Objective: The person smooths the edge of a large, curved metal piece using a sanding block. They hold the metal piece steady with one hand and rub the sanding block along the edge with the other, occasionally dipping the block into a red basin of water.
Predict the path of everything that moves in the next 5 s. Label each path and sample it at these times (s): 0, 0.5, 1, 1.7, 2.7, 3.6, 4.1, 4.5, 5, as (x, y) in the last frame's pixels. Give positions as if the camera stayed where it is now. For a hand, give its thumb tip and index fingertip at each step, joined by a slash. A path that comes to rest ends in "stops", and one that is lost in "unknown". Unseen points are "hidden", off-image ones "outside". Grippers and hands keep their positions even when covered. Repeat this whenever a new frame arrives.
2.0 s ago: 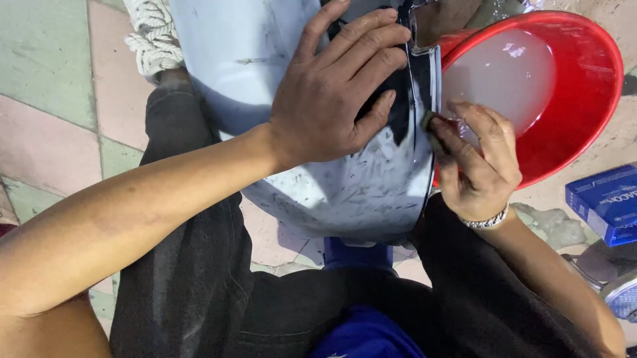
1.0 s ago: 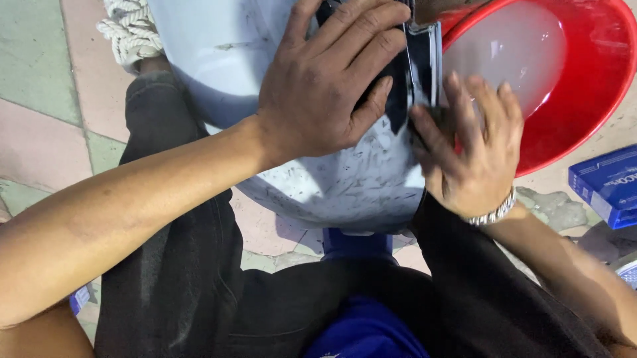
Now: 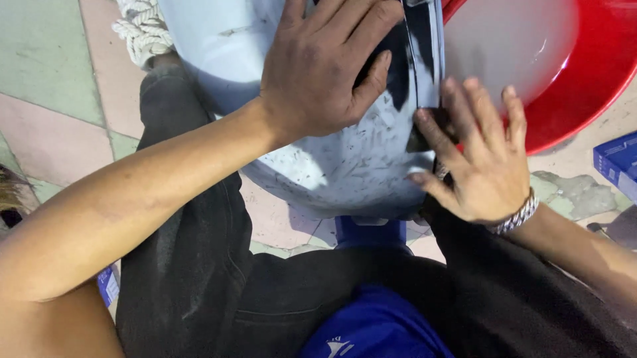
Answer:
dark sanding block: (430, 130) (422, 101) (414, 95) (425, 126) (431, 111) (416, 88) (418, 100) (420, 99) (425, 92)
large curved pale blue-grey panel: (311, 87) (312, 83) (309, 88) (305, 95) (348, 76) stops
right hand: (405, 174)/(417, 107) (403, 145)/(408, 83) (397, 125)/(409, 62) (389, 155)/(420, 102) (366, 134)/(432, 81) (376, 133)/(442, 62) (378, 143)/(446, 74) (385, 137)/(454, 68) (385, 129)/(455, 58)

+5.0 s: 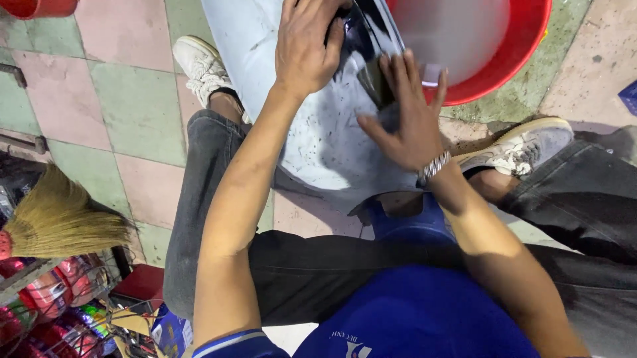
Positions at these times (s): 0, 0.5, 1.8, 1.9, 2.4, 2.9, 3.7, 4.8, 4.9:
dark sanding block: (378, 81) (373, 61) (375, 67) (365, 44) (367, 44) (375, 61) (385, 66) (372, 39) (387, 64)
right hand: (356, 115)/(393, 52) (356, 96)/(390, 35) (352, 100)/(388, 38) (346, 83)/(380, 18) (348, 87)/(384, 22) (370, 85)/(385, 35) (391, 45)/(405, 22) (382, 26)/(396, 1) (388, 44)/(405, 19)

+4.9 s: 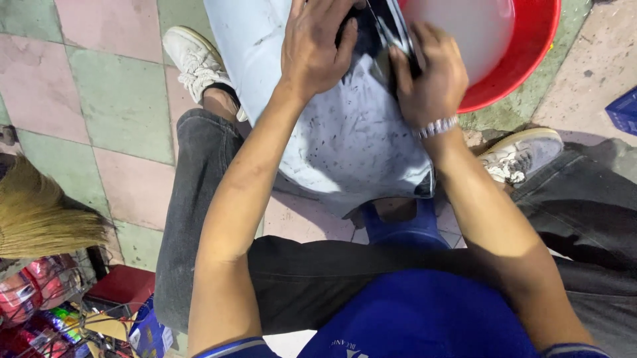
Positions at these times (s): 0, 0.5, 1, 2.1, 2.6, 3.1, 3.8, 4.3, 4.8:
dark sanding block: (392, 66) (395, 80) (396, 78) (380, 41) (383, 25) (386, 33) (393, 52) (384, 24) (380, 19)
right hand: (394, 45)/(413, 20) (403, 56)/(415, 34) (404, 52)/(423, 26) (389, 42)/(384, 18) (377, 56)/(383, 14) (380, 61)/(390, 17) (378, 81)/(409, 30) (370, 62)/(404, 6) (365, 59)/(395, 1)

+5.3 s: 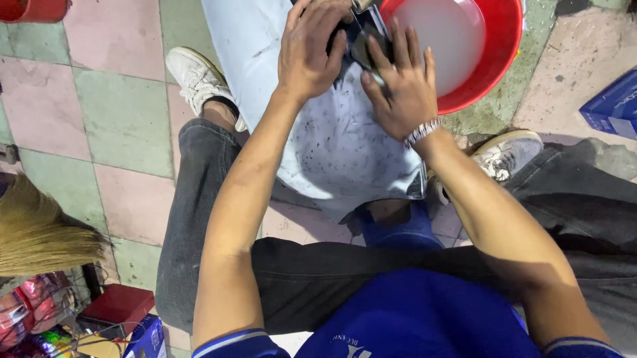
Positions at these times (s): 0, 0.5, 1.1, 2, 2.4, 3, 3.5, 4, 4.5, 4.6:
dark sanding block: (368, 51) (376, 67) (387, 98) (453, 51) (415, 69) (390, 78) (390, 82) (383, 67) (390, 91) (389, 89)
large curved pale blue-grey panel: (312, 87) (312, 87) (315, 91) (314, 94) (307, 89) (300, 72) (296, 83) (296, 84) stops
left hand: (342, 33)/(351, 14) (342, 34)/(350, 15) (344, 36)/(352, 21) (346, 43)/(353, 24) (337, 41)/(345, 26) (339, 46)/(345, 28) (340, 52)/(347, 33) stops
right hand: (364, 77)/(372, 40) (373, 91)/(374, 57) (401, 99)/(416, 98) (458, 48)/(448, 41) (411, 78)/(404, 55) (377, 79)/(379, 68) (376, 78)/(379, 70) (369, 65)/(372, 56) (375, 81)/(378, 75) (376, 81)/(376, 75)

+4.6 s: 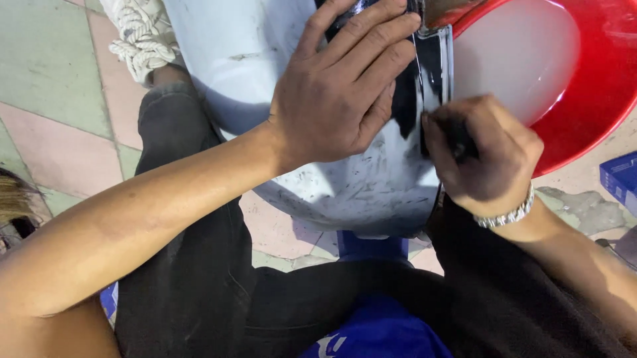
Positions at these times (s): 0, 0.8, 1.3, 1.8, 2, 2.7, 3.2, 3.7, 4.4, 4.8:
dark sanding block: (450, 136) (457, 115) (457, 93) (462, 121) (465, 69) (469, 125) (468, 119) (457, 106) (455, 120) (455, 117)
large curved pale blue-grey panel: (315, 111) (322, 109) (325, 109) (325, 110) (324, 107) (328, 97) stops
right hand: (433, 115)/(438, 112) (438, 97)/(447, 99) (435, 72)/(445, 67) (436, 97)/(456, 98) (431, 48)/(463, 46) (442, 106)/(470, 108) (441, 99)/(467, 103) (427, 87)/(458, 90) (430, 92)/(455, 104) (429, 93)/(454, 105)

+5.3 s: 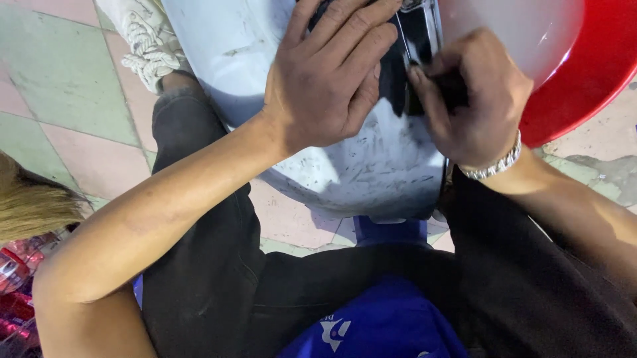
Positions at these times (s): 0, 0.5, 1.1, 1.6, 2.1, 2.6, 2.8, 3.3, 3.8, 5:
dark sanding block: (440, 89) (448, 112) (444, 92) (447, 79) (441, 93) (450, 80) (451, 94) (452, 79) (448, 71) (440, 84)
large curved pale blue-grey panel: (314, 89) (314, 88) (314, 89) (310, 88) (310, 92) (319, 112) (317, 114) (316, 107) (313, 109) (306, 111)
left hand: (378, 62)/(397, 25) (380, 63)/(398, 29) (379, 65)/(395, 27) (379, 61)/(393, 28) (378, 55)/(396, 21) (377, 57)/(400, 27) (375, 56)/(393, 31) (375, 51)/(392, 26) (371, 50)/(388, 24) (368, 56)/(384, 28)
right hand: (417, 65)/(437, 77) (421, 81)/(444, 93) (416, 73)/(440, 77) (417, 100)/(430, 72) (391, 162)/(417, 83) (376, 160)/(418, 64) (377, 166)/(416, 74) (375, 172)/(413, 66) (371, 167)/(410, 60) (428, 85)/(459, 36)

